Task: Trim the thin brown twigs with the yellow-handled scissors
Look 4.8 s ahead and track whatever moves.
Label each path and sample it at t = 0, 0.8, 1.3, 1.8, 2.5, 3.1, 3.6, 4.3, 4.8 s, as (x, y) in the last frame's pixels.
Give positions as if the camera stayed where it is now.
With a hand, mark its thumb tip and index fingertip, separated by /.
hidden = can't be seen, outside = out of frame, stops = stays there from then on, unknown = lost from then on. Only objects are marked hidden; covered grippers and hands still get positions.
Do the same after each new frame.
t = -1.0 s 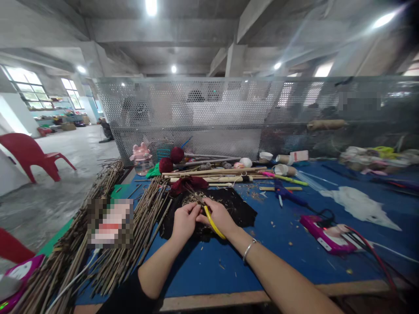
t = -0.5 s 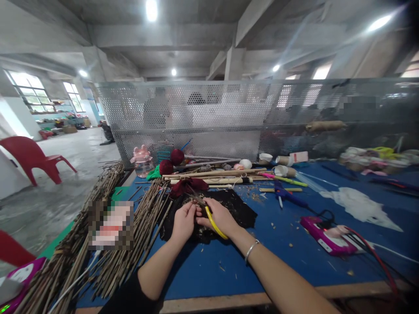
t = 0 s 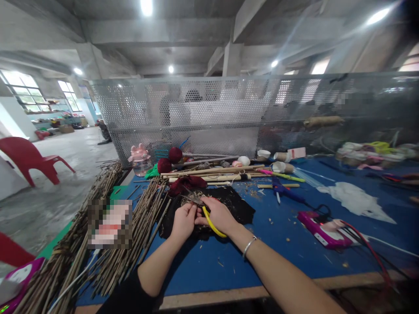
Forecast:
yellow-handled scissors: (204, 208) (203, 207) (207, 203) (230, 187) (205, 204) stops
short thin brown twig: (194, 204) (195, 204) (195, 200) (188, 190) (194, 200) stops
left hand: (197, 205)/(200, 212) (197, 205)/(200, 213) (196, 203)/(199, 203) (192, 194)/(193, 192) (196, 200)/(197, 201) (199, 202)/(201, 204) (197, 201)/(198, 200) (197, 202)/(197, 203) (196, 200)/(195, 199)
right hand: (195, 222)/(199, 203) (194, 222)/(198, 206) (200, 210)/(203, 201) (223, 188)/(226, 197) (197, 219)/(203, 201) (196, 218)/(204, 202) (196, 216)/(205, 205) stops

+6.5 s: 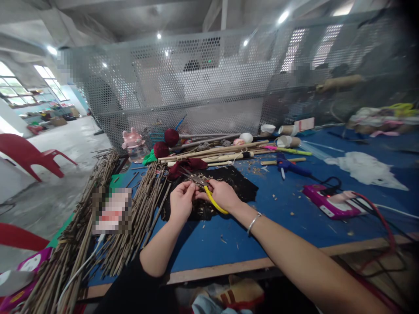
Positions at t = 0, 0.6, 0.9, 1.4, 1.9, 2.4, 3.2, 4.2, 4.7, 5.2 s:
yellow-handled scissors: (206, 187) (205, 186) (205, 187) (204, 187) (205, 186) (204, 187) (205, 187) (208, 181) (212, 179) (216, 178)
short thin brown twig: (195, 183) (194, 182) (194, 183) (196, 185) (194, 183) (196, 186) (197, 185) (200, 187) (204, 192) (204, 189)
left hand: (195, 184)/(195, 184) (195, 183)/(195, 184) (194, 184)/(196, 183) (195, 186)/(199, 186) (195, 185)/(198, 187) (195, 185)/(199, 191) (196, 186)/(202, 192) (198, 187)/(197, 191) (207, 195)/(205, 199) (206, 193)/(209, 195)
right hand: (198, 196)/(209, 191) (197, 200)/(204, 187) (197, 198)/(205, 190) (195, 200)/(204, 188) (197, 196)/(207, 193) (196, 200)/(204, 188) (196, 198)/(206, 188) (205, 188)/(215, 181) (204, 190)/(206, 190) (206, 187)/(206, 187)

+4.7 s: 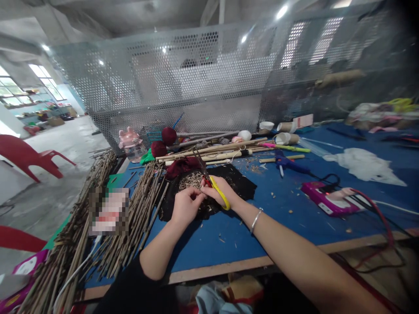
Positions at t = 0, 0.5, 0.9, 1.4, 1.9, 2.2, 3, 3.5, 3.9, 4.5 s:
yellow-handled scissors: (209, 178) (214, 176) (205, 183) (203, 187) (202, 186) (202, 186) (207, 179) (210, 175) (214, 173) (204, 182)
short thin brown twig: (202, 191) (202, 188) (191, 180) (192, 183) (190, 181) (191, 181) (197, 185) (201, 189) (202, 188) (187, 178)
left hand: (204, 194)/(203, 198) (203, 192)/(207, 194) (191, 182)/(194, 184) (192, 183)/(195, 188) (190, 183)/(193, 189) (190, 183)/(192, 191) (196, 184)/(199, 191) (202, 192)/(201, 198) (204, 192)/(206, 198) (187, 179)/(190, 182)
right hand: (202, 190)/(203, 189) (203, 186)/(204, 185) (196, 198)/(201, 184) (194, 200)/(203, 188) (194, 200)/(204, 192) (194, 198)/(205, 193) (201, 187)/(207, 188) (202, 187)/(205, 185) (202, 186)/(206, 183) (197, 196)/(202, 184)

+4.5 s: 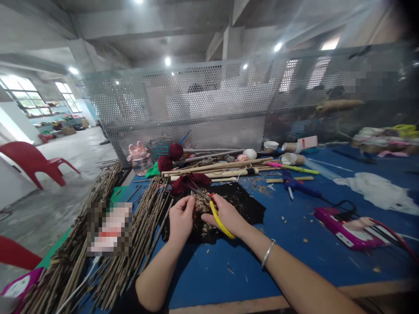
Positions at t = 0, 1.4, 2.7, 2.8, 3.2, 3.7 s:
yellow-handled scissors: (211, 201) (210, 206) (209, 208) (209, 209) (208, 207) (225, 192)
left hand: (194, 198)/(197, 201) (195, 202)/(198, 207) (193, 202)/(198, 210) (192, 202)/(197, 210) (194, 203)/(198, 209) (195, 202)/(193, 205)
right hand: (203, 217)/(208, 203) (203, 215)/(213, 215) (199, 222)/(209, 216) (199, 221)/(210, 217) (202, 220)/(211, 212) (216, 200)/(226, 201)

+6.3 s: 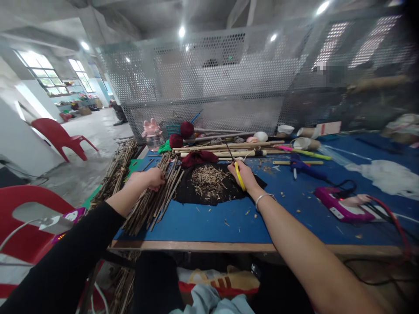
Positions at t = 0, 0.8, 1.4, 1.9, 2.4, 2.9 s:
yellow-handled scissors: (236, 164) (234, 163) (228, 167) (233, 164) (235, 164) (240, 162)

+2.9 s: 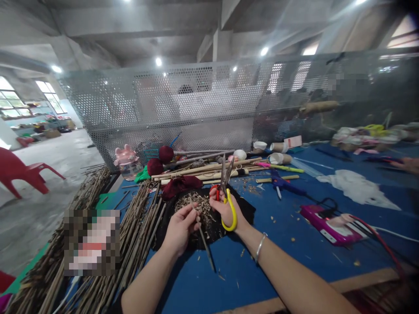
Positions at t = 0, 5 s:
yellow-handled scissors: (225, 191) (212, 211)
long thin brown twig: (204, 240) (180, 233)
left hand: (199, 211)/(198, 205) (191, 206)/(189, 207)
right hand: (210, 199)/(211, 195) (205, 226)/(216, 221)

